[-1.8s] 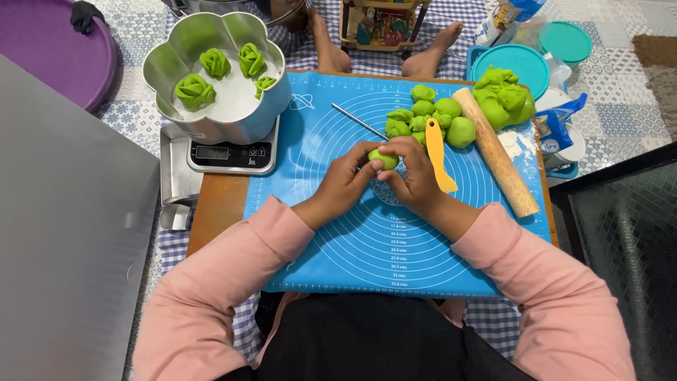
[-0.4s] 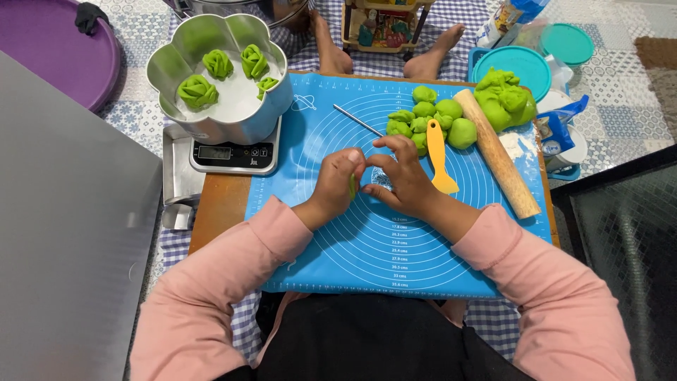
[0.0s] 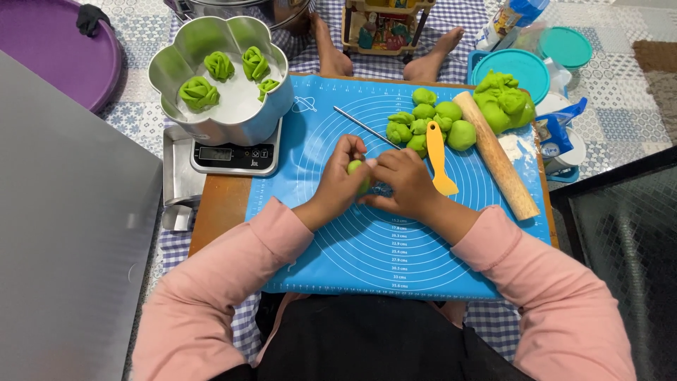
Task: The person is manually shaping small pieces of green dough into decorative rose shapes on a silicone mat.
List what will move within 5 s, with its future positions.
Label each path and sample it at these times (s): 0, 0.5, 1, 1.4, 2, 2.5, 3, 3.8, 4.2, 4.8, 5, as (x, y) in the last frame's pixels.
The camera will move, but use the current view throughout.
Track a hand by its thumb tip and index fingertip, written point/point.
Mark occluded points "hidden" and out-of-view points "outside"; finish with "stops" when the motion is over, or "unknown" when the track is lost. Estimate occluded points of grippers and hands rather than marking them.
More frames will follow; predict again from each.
small green dough piece: (359, 175) (368, 175) (373, 174) (379, 166) (359, 156) (367, 165) (375, 174) (370, 165) (359, 169) (368, 172) (372, 178)
left hand: (369, 160)/(363, 150) (372, 146)/(374, 170) (370, 159)/(376, 160) (371, 149)/(370, 145) (369, 146)/(359, 141) (355, 130)/(356, 166) (387, 182)/(382, 147) (375, 159)/(381, 159) (359, 140)/(365, 164) (374, 181)/(379, 152) (390, 191)/(386, 158)
right hand: (357, 201)/(375, 184) (358, 195)/(365, 193) (365, 185)/(381, 183) (374, 176)/(375, 165) (369, 176)/(368, 173) (368, 181)/(361, 171) (367, 187)/(385, 180) (366, 169)/(387, 187) (360, 185)/(368, 181) (364, 190)/(375, 184) (367, 192)/(378, 188)

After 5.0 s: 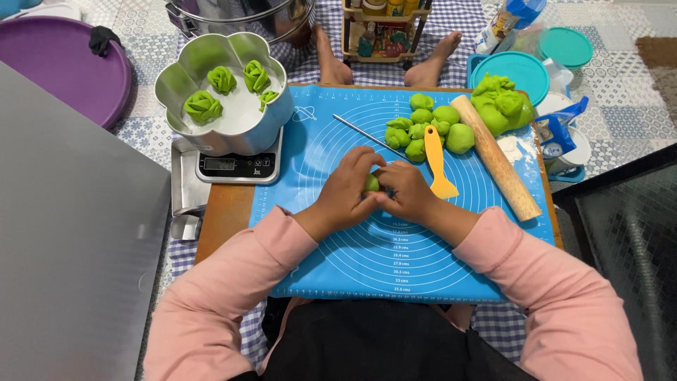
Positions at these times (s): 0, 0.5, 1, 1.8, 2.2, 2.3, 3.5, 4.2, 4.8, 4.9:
small green dough piece: (371, 184) (365, 173) (360, 181) (377, 165) (367, 168) (365, 175) (370, 171) (362, 174) (342, 173) (347, 176)
left hand: (388, 197)/(384, 164) (376, 164)/(378, 165) (374, 164)/(370, 188) (364, 150)/(360, 150) (358, 153)/(366, 150) (360, 156)/(366, 157) (380, 175)/(372, 149) (378, 168)/(367, 168) (356, 153)/(359, 179) (362, 157)/(363, 179)
right hand: (367, 198)/(379, 194) (358, 185)/(386, 189) (360, 185)/(386, 191) (371, 175)/(375, 167) (365, 181)/(370, 170) (363, 184)/(371, 176) (372, 179)/(376, 182) (367, 174)/(382, 191) (364, 186)/(367, 185) (366, 182)/(370, 186)

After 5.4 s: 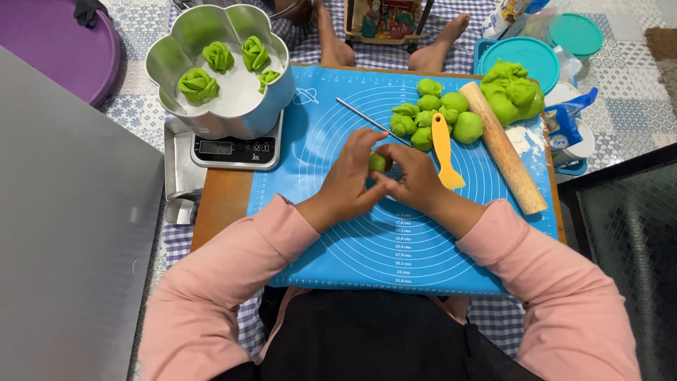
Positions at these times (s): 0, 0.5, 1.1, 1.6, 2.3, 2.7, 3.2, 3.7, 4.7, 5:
small green dough piece: (377, 163) (377, 148) (356, 147) (348, 157) (366, 165) (374, 168) (378, 164) (384, 159) (397, 150) (387, 158)
left hand: (397, 183)/(387, 131) (368, 141)/(372, 126) (362, 147)/(361, 134) (369, 138)/(358, 165) (380, 168)/(379, 141) (388, 172)/(382, 145) (380, 154)/(387, 148) (370, 156)/(378, 159) (391, 163)/(374, 147) (394, 167)/(378, 168)
right hand: (380, 186)/(377, 155) (374, 162)/(385, 153) (372, 166)/(373, 157) (373, 166)/(373, 161) (372, 176)/(372, 169) (375, 174)/(375, 166) (371, 173)/(390, 160) (368, 178)/(383, 149) (398, 165)/(394, 164) (394, 173)/(387, 170)

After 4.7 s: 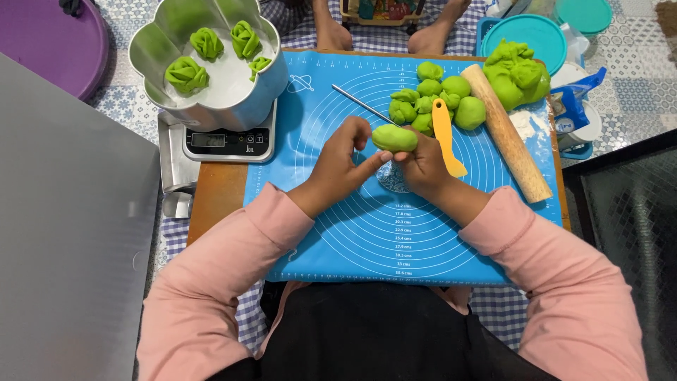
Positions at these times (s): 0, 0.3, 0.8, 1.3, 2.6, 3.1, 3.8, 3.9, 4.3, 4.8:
small green dough piece: (395, 139) (384, 147) (379, 151) (379, 138) (405, 117) (397, 151) (382, 146) (384, 145) (393, 150) (379, 150)
left hand: (389, 152)/(371, 135) (392, 156)/(375, 157) (382, 155)/(371, 159) (384, 146)/(369, 144) (386, 155)/(396, 133) (398, 171)/(395, 133) (377, 138)/(380, 101) (378, 139)/(376, 99) (400, 172)/(392, 116) (377, 151)/(386, 142)
right hand: (396, 154)/(392, 153) (392, 163)/(385, 160) (383, 154)/(378, 145) (398, 138)/(389, 127) (408, 125)/(406, 94) (398, 139)/(385, 145) (377, 168)/(380, 114) (380, 166)/(382, 114) (405, 149)/(385, 144) (409, 158)/(374, 115)

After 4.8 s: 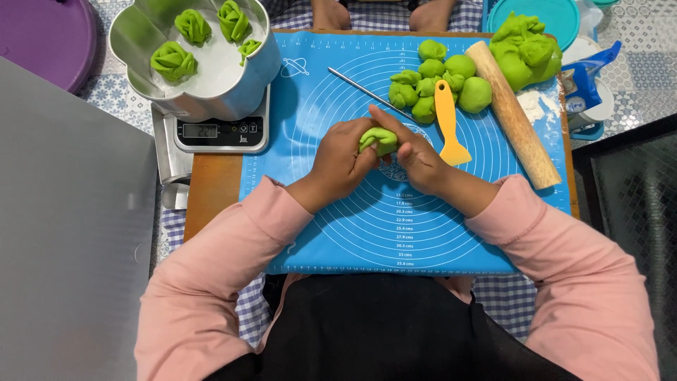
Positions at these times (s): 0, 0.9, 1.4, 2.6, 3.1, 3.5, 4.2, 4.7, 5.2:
small green dough piece: (378, 141) (394, 142) (377, 142) (409, 150) (415, 140) (406, 137) (394, 143) (385, 138) (390, 138)
left hand: (375, 141)/(385, 132) (391, 163)/(397, 122) (381, 153)/(376, 158) (406, 189)/(410, 130) (415, 157)/(409, 138) (409, 160)/(400, 142) (396, 156)/(389, 141) (376, 150)/(380, 115) (397, 155)/(388, 133)
right hand: (409, 149)/(373, 103) (403, 136)/(380, 131) (403, 156)/(364, 116) (407, 151)/(395, 138) (426, 156)/(397, 122) (410, 131)/(390, 120) (401, 147)/(387, 121) (394, 149)/(383, 103) (411, 139)/(384, 109)

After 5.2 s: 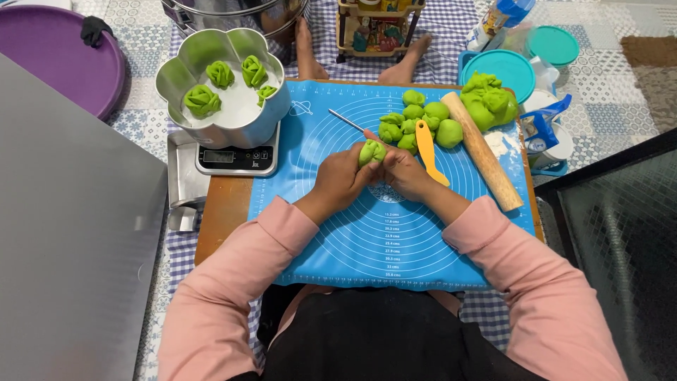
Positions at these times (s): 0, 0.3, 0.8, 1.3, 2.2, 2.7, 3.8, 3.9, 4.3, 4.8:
small green dough piece: (371, 152) (367, 155) (371, 160) (352, 160) (382, 160) (374, 168) (359, 160) (366, 161) (398, 166) (400, 167)
left hand: (376, 164)/(370, 148) (360, 162)/(365, 151) (372, 167)/(379, 149) (344, 157)/(360, 154) (380, 176)/(378, 132) (374, 181)/(371, 136) (343, 142)/(366, 133) (332, 147)/(361, 140) (357, 164)/(365, 134) (340, 140)/(356, 126)
right hand: (387, 153)/(367, 131) (383, 152)/(363, 135) (379, 154)/(359, 154) (368, 163)/(363, 140) (392, 147)/(373, 146) (377, 166)/(374, 162) (355, 196)/(345, 174) (348, 198)/(343, 173) (371, 160)/(386, 172) (375, 156)/(387, 173)

